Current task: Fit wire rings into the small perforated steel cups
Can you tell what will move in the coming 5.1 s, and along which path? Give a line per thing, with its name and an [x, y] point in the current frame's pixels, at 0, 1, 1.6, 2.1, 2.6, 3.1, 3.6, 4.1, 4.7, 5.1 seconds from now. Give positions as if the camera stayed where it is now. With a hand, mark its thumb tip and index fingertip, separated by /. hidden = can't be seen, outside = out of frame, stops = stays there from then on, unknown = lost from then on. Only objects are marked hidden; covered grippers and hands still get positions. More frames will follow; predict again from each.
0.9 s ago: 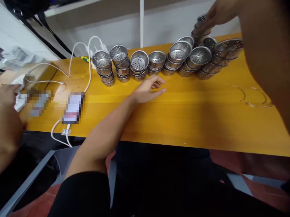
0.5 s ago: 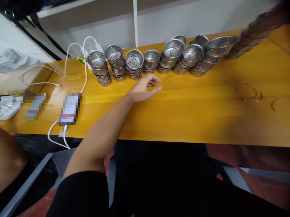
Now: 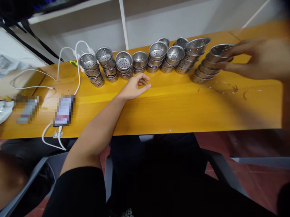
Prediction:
perforated steel cup: [221, 53] [144, 72] [159, 71] [150, 89] [148, 80] stops
perforated steel cup: [213, 62] [143, 81] [139, 73] [146, 67] [143, 60] stops
perforated steel cup: [207, 69] [143, 87] [140, 82] [147, 75] [143, 68] stops
short stack of perforated steel cups: [199, 77] [143, 93] [140, 88] [147, 81] hidden hidden hidden hidden hidden hidden
thin curved wire ring: [203, 87] [203, 87] [203, 87] [203, 87] [203, 87] [203, 87] [203, 87] [199, 88] [195, 88] [177, 67]
left hand: [149, 87]/[148, 81] [151, 90]/[147, 75] [149, 80]/[139, 61] [148, 77]/[148, 61] [150, 77]/[147, 74] [154, 92]/[149, 74] [150, 91]/[147, 73] [152, 93]/[148, 75] stops
right hand: [228, 62]/[223, 58] [139, 86]/[144, 83] [155, 77]/[167, 76] [150, 96]/[157, 93] [146, 90]/[153, 86] [150, 91]/[155, 85] unknown

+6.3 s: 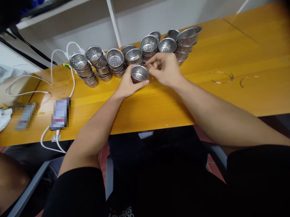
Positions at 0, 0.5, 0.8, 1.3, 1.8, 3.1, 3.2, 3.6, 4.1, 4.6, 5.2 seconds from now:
perforated steel cup: [140, 74] [140, 74] [137, 74] [139, 74] [138, 74] [137, 74] [138, 73] [155, 70] [155, 71] hidden hidden
perforated steel cup: [134, 56] [134, 56] [134, 56] [134, 56] [134, 56] [134, 56] [134, 56] [134, 56] [134, 56] [134, 56] [140, 63]
perforated steel cup: [135, 63] [135, 63] [135, 63] [135, 63] [135, 63] [135, 63] [135, 63] [135, 63] [135, 63] [135, 63] [138, 72]
thin curved wire ring: [143, 65] [142, 68] [142, 72] [141, 75] [141, 75] [139, 75] [139, 75] hidden hidden hidden hidden
left hand: [147, 84]/[141, 66] [149, 85]/[142, 66] [146, 82]/[141, 69] [145, 86]/[142, 69] [147, 84]/[141, 68] [148, 84]/[140, 67] [149, 84]/[140, 67] [146, 86]/[140, 72] [143, 83]/[141, 75] [144, 75]/[135, 76] [145, 75]/[133, 57]
right hand: [139, 68]/[147, 67] [135, 71]/[143, 68] [140, 75]/[143, 74] [139, 78]/[148, 72] [141, 79]/[144, 72] [139, 80]/[138, 79] [139, 81]/[140, 79] [154, 78]/[160, 75] [157, 75]/[161, 71] [134, 73]/[128, 59] [136, 74]/[142, 71]

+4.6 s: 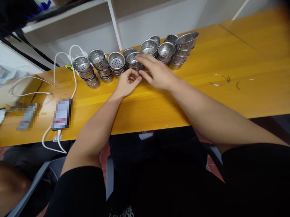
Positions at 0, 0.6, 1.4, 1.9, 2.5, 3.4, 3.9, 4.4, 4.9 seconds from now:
perforated steel cup: [134, 60] [140, 65] [146, 63] [157, 46] [145, 70] [144, 78] [145, 80] [145, 80] [143, 79]
perforated steel cup: [135, 68] [139, 74] [144, 75] [143, 69] [133, 64] stops
short stack of perforated steel cups: hidden [137, 79] [142, 85] [142, 78] hidden hidden hidden hidden hidden
thin curved wire ring: [228, 80] [228, 80] [228, 80] [228, 80] [228, 80] [228, 80] [219, 78] [211, 76] [185, 53]
left hand: [144, 77]/[136, 78] [145, 77]/[134, 60] [147, 86]/[141, 67] [147, 80]/[145, 74] [150, 85]/[143, 66] [149, 90]/[144, 72] [150, 91]/[145, 74] [150, 91]/[145, 74] [147, 90]/[144, 73]
right hand: [135, 75]/[129, 62] [137, 76]/[142, 73] [144, 73]/[151, 71] [150, 54]/[159, 60] [144, 81]/[153, 76] [216, 73]/[212, 71] unknown

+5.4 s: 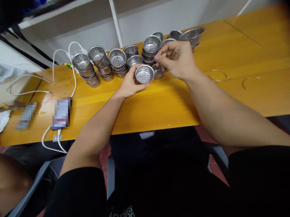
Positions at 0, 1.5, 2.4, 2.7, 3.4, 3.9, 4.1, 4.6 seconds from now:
thin curved wire ring: [154, 59] [149, 64] [149, 70] [147, 71] [146, 76] [145, 73] [143, 75] [142, 75]
left hand: [146, 88]/[144, 66] [148, 83]/[143, 64] [151, 89]/[146, 66] [147, 82]/[144, 67] [147, 86]/[144, 68] [146, 83]/[142, 65] [146, 84]/[142, 64] [144, 86]/[141, 65]
right hand: [146, 61]/[155, 58] [141, 68]/[151, 66] [140, 72]/[149, 69] [139, 73]/[147, 71] [145, 82]/[150, 74] [144, 77]/[147, 73] [145, 82]/[142, 78] [145, 85]/[139, 80]

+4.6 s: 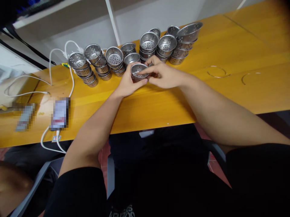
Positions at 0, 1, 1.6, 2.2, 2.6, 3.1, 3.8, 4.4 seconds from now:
perforated steel cup: [140, 72] [158, 60] [157, 63] stops
perforated steel cup: [132, 59] [132, 59] [133, 61] [140, 65] [139, 67] [141, 68] [142, 64] [147, 70]
short stack of perforated steel cups: hidden [134, 66] [134, 69] [140, 77] [138, 76] [140, 78] [141, 75] [142, 79]
left hand: [143, 85]/[139, 63] [145, 79]/[142, 67] [140, 71]/[136, 63] [140, 71]/[139, 70] [145, 79]/[135, 58] [147, 79]/[138, 62] [148, 79]/[140, 60] [150, 85]/[148, 72]
right hand: [144, 84]/[138, 79] [158, 70]/[165, 63] [158, 74]/[162, 68] [142, 75]/[141, 65] [140, 77]/[142, 75] [142, 78]/[145, 73] [142, 73]/[145, 69] [136, 74]/[138, 67]

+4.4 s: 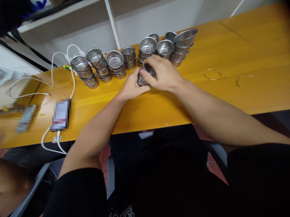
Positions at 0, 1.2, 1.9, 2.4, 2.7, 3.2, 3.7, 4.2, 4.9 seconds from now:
perforated steel cup: [147, 73] [159, 58] [145, 76] [142, 75] [143, 77] [142, 77] [141, 75] stops
short stack of perforated steel cups: [142, 81] [136, 70] [133, 66] stops
thin curved wire ring: [214, 79] [214, 79] [214, 79] [214, 79] [206, 71] [194, 59] [184, 48] [143, 64] [143, 67]
left hand: [150, 87]/[147, 75] [145, 86]/[146, 82] [153, 86]/[146, 69] [147, 85]/[141, 70] [147, 87]/[143, 71] [148, 87]/[143, 69] [147, 88]/[142, 68] [147, 81]/[141, 66] [147, 84]/[139, 67]
right hand: [137, 77]/[138, 70] [150, 64]/[153, 45] [142, 91]/[143, 69] unknown

